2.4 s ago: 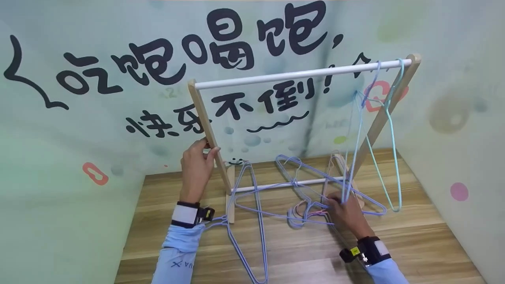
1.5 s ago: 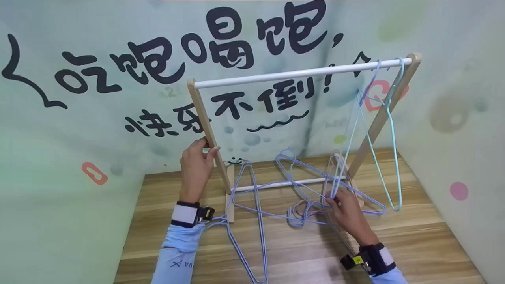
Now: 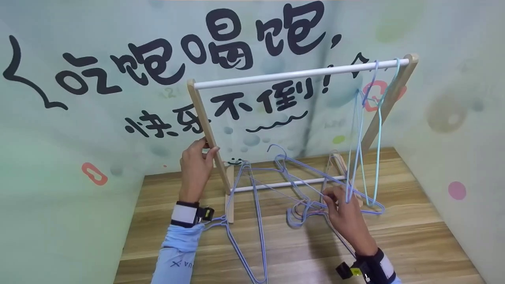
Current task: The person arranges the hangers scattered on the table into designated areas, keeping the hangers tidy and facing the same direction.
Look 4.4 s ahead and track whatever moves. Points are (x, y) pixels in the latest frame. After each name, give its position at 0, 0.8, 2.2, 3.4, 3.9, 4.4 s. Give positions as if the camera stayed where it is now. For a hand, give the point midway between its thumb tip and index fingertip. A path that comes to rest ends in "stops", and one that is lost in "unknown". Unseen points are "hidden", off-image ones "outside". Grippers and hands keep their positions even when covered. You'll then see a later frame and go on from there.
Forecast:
blue wire hanger: (286, 185) (280, 179) (280, 158) (324, 130) (336, 125) (340, 128)
right hand: (323, 190) (310, 189) (318, 171) (365, 147) (374, 142) (380, 141)

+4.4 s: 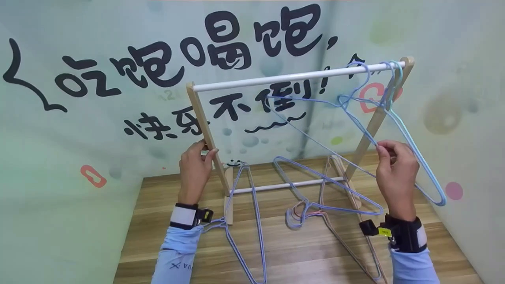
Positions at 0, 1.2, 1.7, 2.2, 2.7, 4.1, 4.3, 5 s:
right hand: (377, 139) (370, 154) (330, 181) (320, 202) (326, 206) (335, 202) stops

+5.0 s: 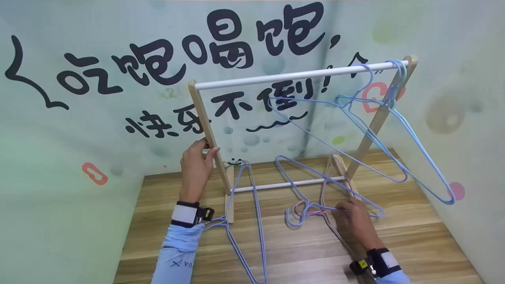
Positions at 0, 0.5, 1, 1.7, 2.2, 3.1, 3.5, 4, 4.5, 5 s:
blue wire hanger: (325, 190) (325, 190) (327, 189) (329, 188) (329, 188) (331, 188) (332, 186) (326, 188) (328, 182) (327, 179)
right hand: (336, 204) (337, 202) (337, 199) (338, 199) (337, 199) (339, 194) (343, 188) (347, 184) (351, 181) (356, 177)

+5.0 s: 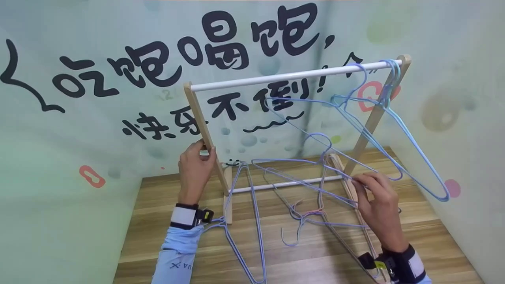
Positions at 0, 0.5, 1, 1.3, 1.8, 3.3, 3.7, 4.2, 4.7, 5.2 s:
blue wire hanger: (324, 178) (325, 170) (329, 162) (333, 156) (340, 145) (343, 126) (343, 123) (343, 121) (338, 125) (338, 131)
right hand: (352, 176) (360, 168) (367, 162) (373, 158) (382, 148) (382, 132) (380, 129) (380, 126) (376, 126) (372, 130)

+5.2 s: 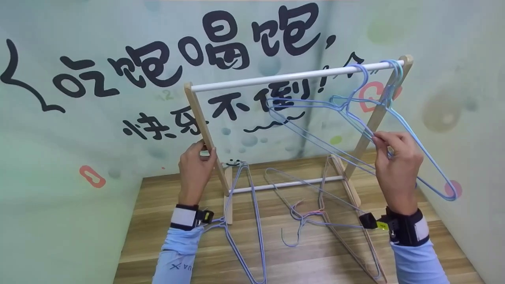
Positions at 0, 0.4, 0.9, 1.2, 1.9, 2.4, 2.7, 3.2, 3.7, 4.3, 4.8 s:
right hand: (373, 130) (374, 132) (369, 139) (350, 151) (323, 176) (318, 190) (317, 198) (315, 209) (312, 215) stops

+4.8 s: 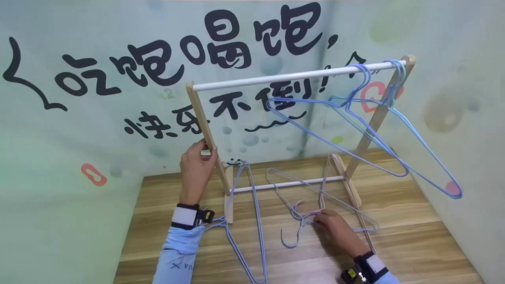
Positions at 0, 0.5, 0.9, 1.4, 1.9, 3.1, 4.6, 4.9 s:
pale blue wire hanger: (315, 205) (316, 205) (317, 205) (318, 203) (323, 201) (324, 196) (322, 185) (322, 181)
right hand: (313, 218) (315, 217) (316, 217) (319, 213) (322, 206) (326, 190) (331, 175) (332, 168)

